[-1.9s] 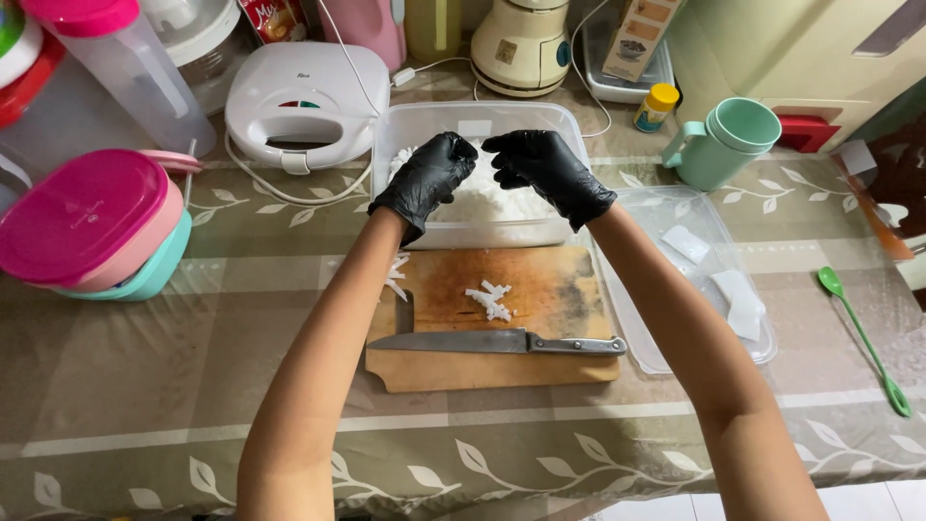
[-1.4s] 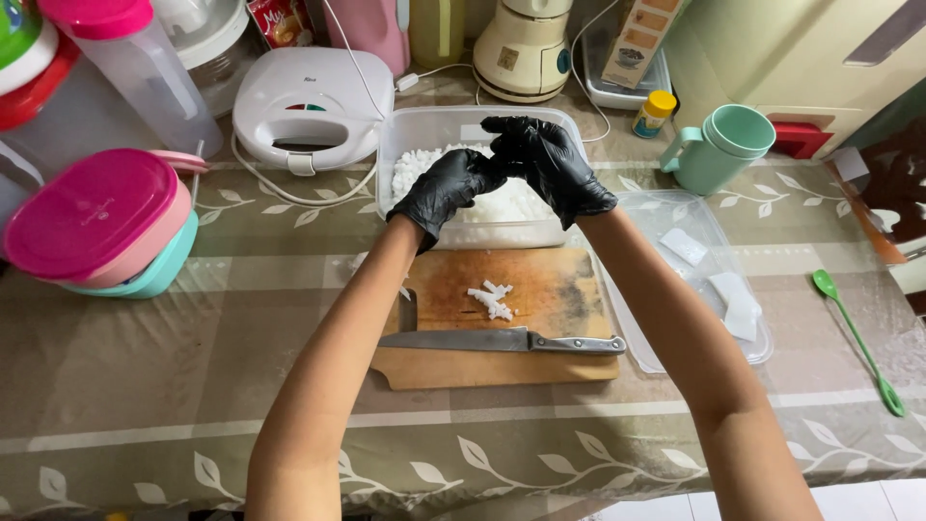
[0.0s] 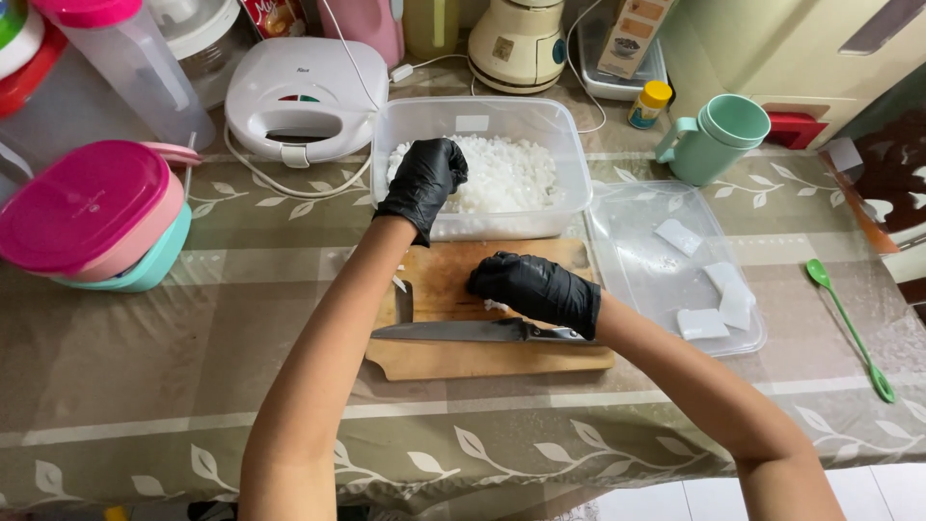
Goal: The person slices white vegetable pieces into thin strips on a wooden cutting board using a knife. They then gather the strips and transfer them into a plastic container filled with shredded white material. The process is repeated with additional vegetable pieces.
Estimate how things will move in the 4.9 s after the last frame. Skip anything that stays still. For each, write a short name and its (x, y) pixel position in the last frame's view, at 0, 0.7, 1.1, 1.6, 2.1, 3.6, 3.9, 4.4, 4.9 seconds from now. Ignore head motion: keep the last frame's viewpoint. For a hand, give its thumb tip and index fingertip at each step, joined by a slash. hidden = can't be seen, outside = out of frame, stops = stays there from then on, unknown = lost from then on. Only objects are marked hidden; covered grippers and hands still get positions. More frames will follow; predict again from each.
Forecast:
left hand: (467, 176)/(466, 174) (463, 148)/(468, 155) (492, 282)/(481, 258) (490, 296)/(480, 274) (495, 291)/(485, 277) (477, 160)/(470, 156) (468, 168)/(472, 161) (485, 204)/(490, 182) (480, 272)/(483, 247)
right hand: (484, 304)/(470, 296) (512, 278)/(475, 289) (504, 314)/(489, 276) (488, 312)/(482, 280) (483, 296)/(484, 277) (505, 189)/(496, 169) (503, 271)/(491, 260) (496, 318)/(476, 280) (500, 310)/(490, 293)

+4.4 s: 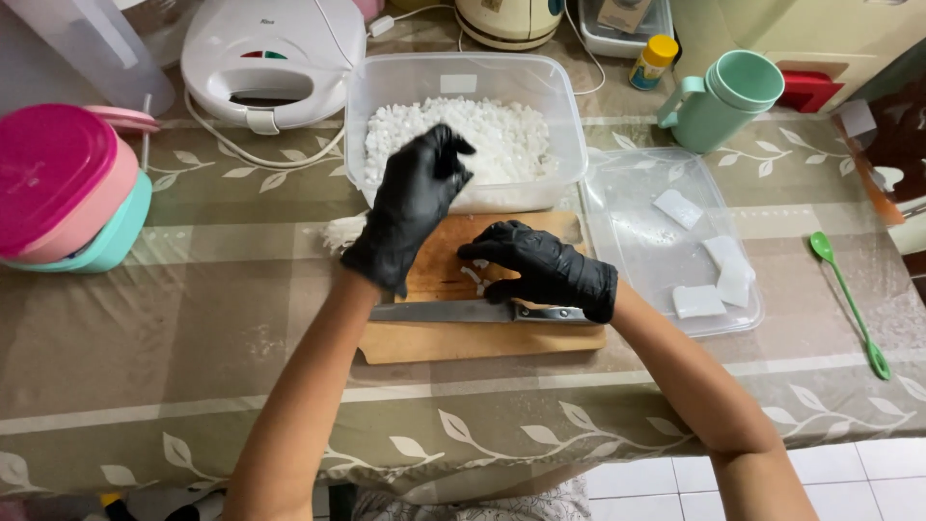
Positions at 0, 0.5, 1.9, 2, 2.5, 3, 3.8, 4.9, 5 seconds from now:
left hand: (469, 174)/(473, 150) (465, 247)/(467, 221) (485, 264)/(475, 249) (489, 263)/(480, 237) (465, 159)/(465, 121) (455, 129)/(461, 116) (409, 179)/(424, 193) (427, 236)/(438, 239) (422, 232)/(434, 233)
right hand: (480, 298)/(459, 257) (486, 289)/(475, 270) (473, 277)/(477, 260) (474, 269)/(477, 252) (481, 154)/(482, 130) (486, 157)/(476, 138) (491, 201)/(480, 193) (475, 278)/(477, 278) (480, 270)/(480, 269)

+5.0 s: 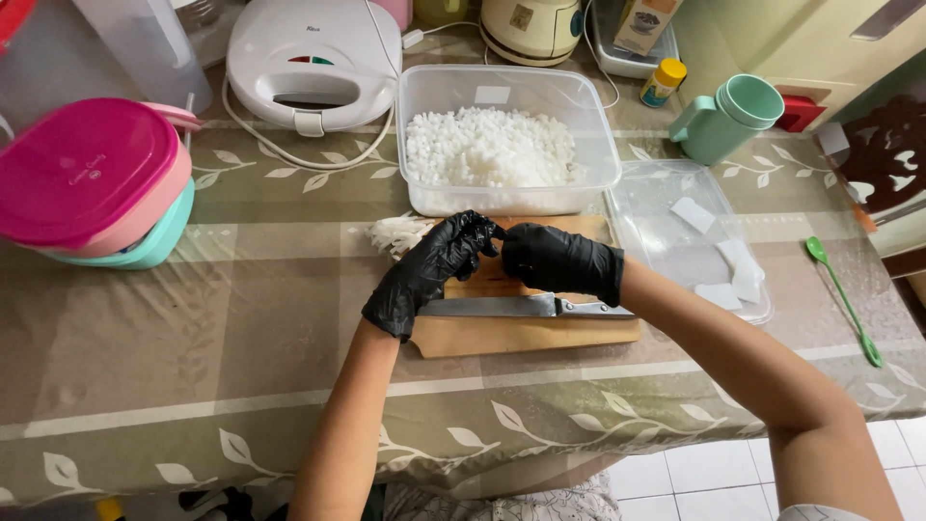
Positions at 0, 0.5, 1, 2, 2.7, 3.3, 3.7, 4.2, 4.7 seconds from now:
bunch of diced white vegetable bits: (514, 268) (501, 266) (527, 268) (527, 268) (533, 272) (524, 270) (537, 272) stops
left hand: (486, 229)/(492, 231) (477, 223)/(484, 224) (470, 217)/(477, 218) (486, 225)/(491, 229) (491, 235)/(491, 240) (491, 234)/(492, 236) (520, 258)/(526, 246) (550, 277)/(548, 261) (539, 265)/(541, 255)
right hand: (516, 271)/(515, 270) (494, 263)/(501, 261) (517, 239)/(511, 231) (531, 241)/(508, 229) (525, 278)/(525, 273) (534, 270)/(518, 255) (542, 195)/(536, 175) (534, 167)/(526, 160) (612, 186)/(610, 170)

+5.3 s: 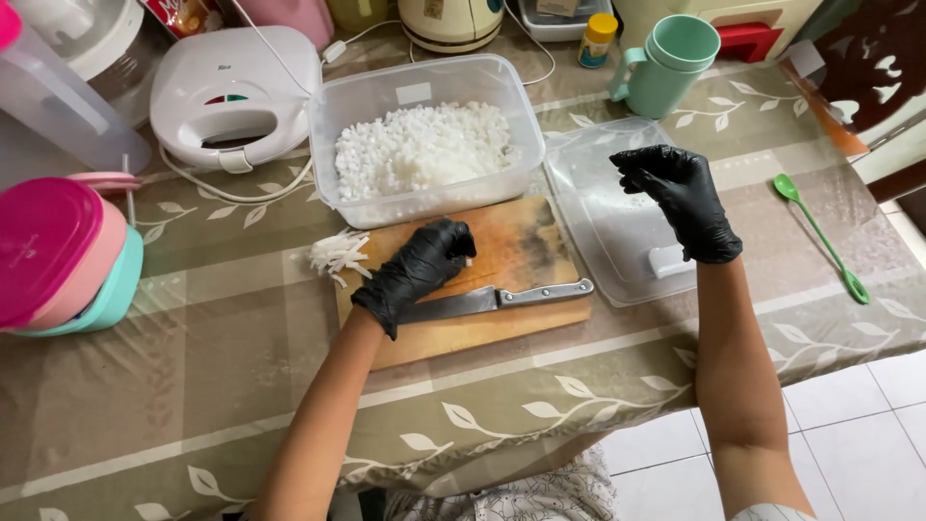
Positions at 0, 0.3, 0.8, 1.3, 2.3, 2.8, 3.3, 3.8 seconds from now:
flat white vegetable slab: (641, 179) (641, 179) (640, 178) (636, 180) (627, 194) (622, 200) (625, 201) (618, 188)
bunch of diced white vegetable bits: (467, 262) (469, 262) (465, 258) (461, 254) (461, 251) (459, 243) hidden hidden
left hand: (472, 258)/(474, 240) (481, 266)/(478, 247) (476, 267)/(475, 256) (458, 175)/(463, 160) (477, 243)/(465, 224) (458, 238)/(460, 211) (477, 137)/(464, 145) (621, 182)/(614, 170)
right hand: (623, 173)/(622, 160) (668, 161)/(664, 143) (645, 191)/(646, 168) (634, 199)/(647, 170) (618, 205)/(627, 179) (614, 215)/(625, 191) (617, 215)/(626, 193) (617, 210)/(620, 181)

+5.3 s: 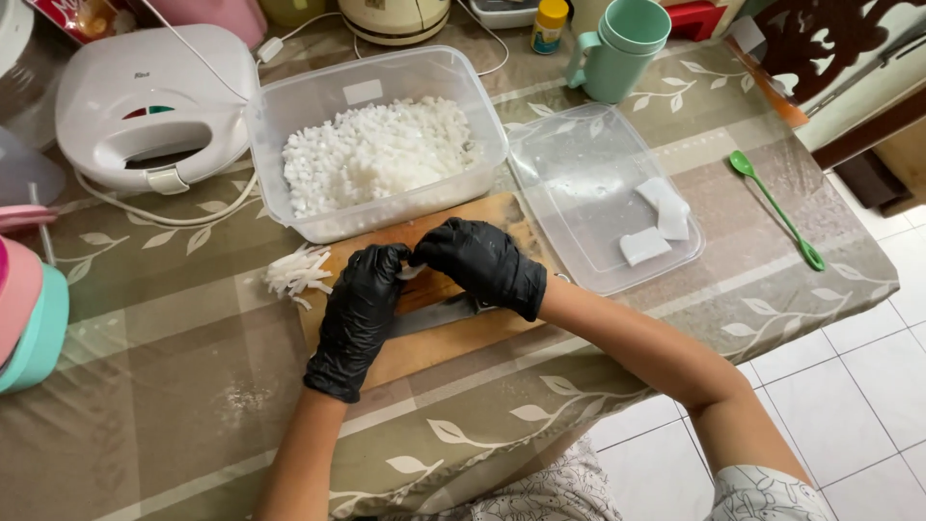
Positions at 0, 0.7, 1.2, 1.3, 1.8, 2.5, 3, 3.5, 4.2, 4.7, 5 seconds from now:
steel kitchen knife: (446, 311) (445, 312) (432, 311) (434, 307) (441, 238) (443, 241) (436, 242) (440, 240) (446, 237) (440, 248) (450, 237)
left hand: (403, 274)/(405, 249) (389, 281)/(366, 244) (356, 259)/(350, 246) (350, 266)/(347, 254) (469, 304)/(456, 284) (499, 317)/(463, 278) stops
right hand: (422, 266)/(421, 259) (464, 303)/(456, 293) (462, 322)/(450, 303) (452, 311)/(440, 292) (452, 238)/(445, 235) (444, 232)/(440, 238) (438, 239)/(428, 243) (443, 233)/(437, 237) (455, 226)/(448, 232) (442, 246)/(436, 248) (459, 230)/(447, 237)

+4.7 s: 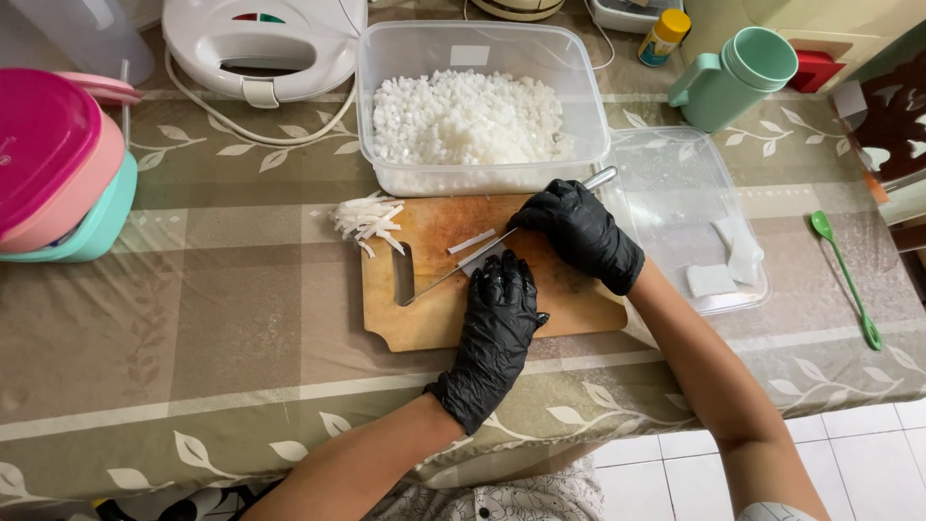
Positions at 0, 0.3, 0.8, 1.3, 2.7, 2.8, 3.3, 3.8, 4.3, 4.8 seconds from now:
steel kitchen knife: (514, 230) (526, 222) (526, 225) (517, 233) (537, 228) (539, 222) (545, 234) (541, 224) (575, 269) (561, 289)
left hand: (548, 309)/(528, 265) (550, 311)/(530, 265) (550, 314)/(528, 269) (553, 314)/(529, 267) (555, 317)/(529, 269) (554, 319)/(527, 269) (541, 317)/(548, 288) (545, 297)/(537, 293) (493, 252)/(464, 211) (494, 244)/(470, 215)
right hand: (522, 228)/(513, 228) (541, 217)/(527, 221) (536, 221)/(522, 223) (525, 228)/(514, 231) (551, 225)/(540, 226) (555, 220)/(542, 221) (555, 227)/(551, 233) (563, 222)/(551, 222) (615, 295)/(602, 270) (575, 327)/(576, 297)

